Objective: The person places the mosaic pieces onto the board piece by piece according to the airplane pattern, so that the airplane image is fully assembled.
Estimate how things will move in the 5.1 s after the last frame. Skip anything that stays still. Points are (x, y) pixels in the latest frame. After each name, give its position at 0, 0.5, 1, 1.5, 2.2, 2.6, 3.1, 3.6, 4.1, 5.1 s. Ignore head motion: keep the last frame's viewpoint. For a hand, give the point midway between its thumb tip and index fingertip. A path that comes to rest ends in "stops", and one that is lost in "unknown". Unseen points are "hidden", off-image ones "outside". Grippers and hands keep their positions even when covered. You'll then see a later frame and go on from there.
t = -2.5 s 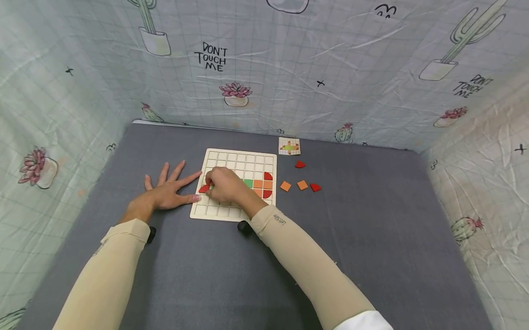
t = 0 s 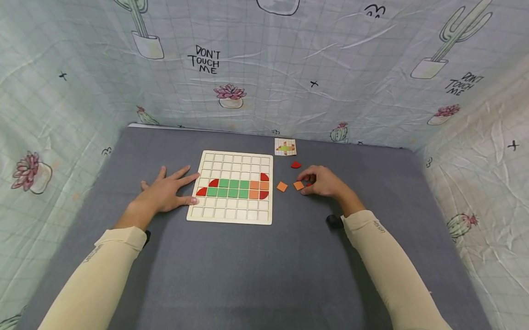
orange square tile: (298, 185) (299, 184) (291, 180) (273, 182) (254, 178) (245, 176) (237, 175) stops
right hand: (298, 187) (299, 187) (291, 183) (273, 185) (253, 180) (244, 179) (236, 177) (232, 176) (237, 172) (296, 164)

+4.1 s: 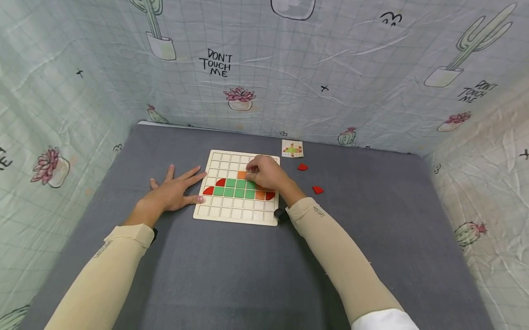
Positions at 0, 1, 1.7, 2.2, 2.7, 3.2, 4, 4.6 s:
red quarter-circle tile: (303, 167) (302, 167) (300, 166) (296, 163) (282, 162) (269, 161) (248, 167) (243, 169)
right hand: (244, 173) (303, 166) (300, 167) (296, 161) (281, 160) (270, 160) (248, 163) (242, 164)

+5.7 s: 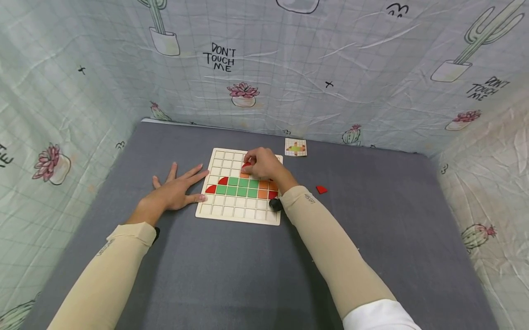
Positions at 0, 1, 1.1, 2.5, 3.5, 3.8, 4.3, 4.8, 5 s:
orange square tile: hidden (292, 187) (292, 186) (277, 195) (255, 201) (249, 202) (241, 202) stops
right hand: (241, 167) (296, 183) (293, 187) (280, 198) (258, 204) (251, 205) (245, 204) stops

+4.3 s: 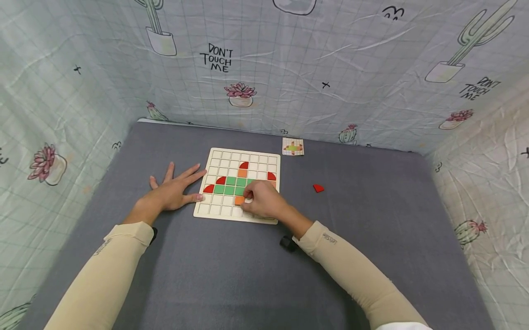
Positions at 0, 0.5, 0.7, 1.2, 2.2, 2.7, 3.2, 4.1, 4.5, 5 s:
red quarter-circle tile: (318, 188) (318, 188) (318, 188) (318, 188) (317, 188) (315, 187) (316, 188) (312, 192) (308, 193) (307, 195)
right hand: (242, 203) (241, 203) (241, 204) (271, 188) (315, 186) (315, 188) (313, 188) (309, 194) (305, 195) (303, 195)

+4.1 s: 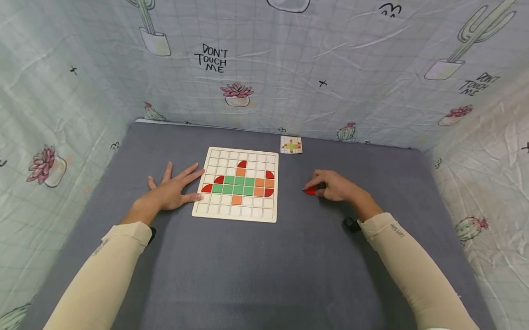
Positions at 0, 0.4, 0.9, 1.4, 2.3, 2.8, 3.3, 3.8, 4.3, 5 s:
red quarter-circle tile: (310, 191) (305, 192) (305, 194) (304, 196) (298, 197) (299, 196) (287, 199) (276, 203) (265, 205) (246, 211)
right hand: (308, 193) (303, 193) (301, 194) (300, 199) (296, 198) (298, 200) (287, 204) (274, 207) (263, 209) (246, 214)

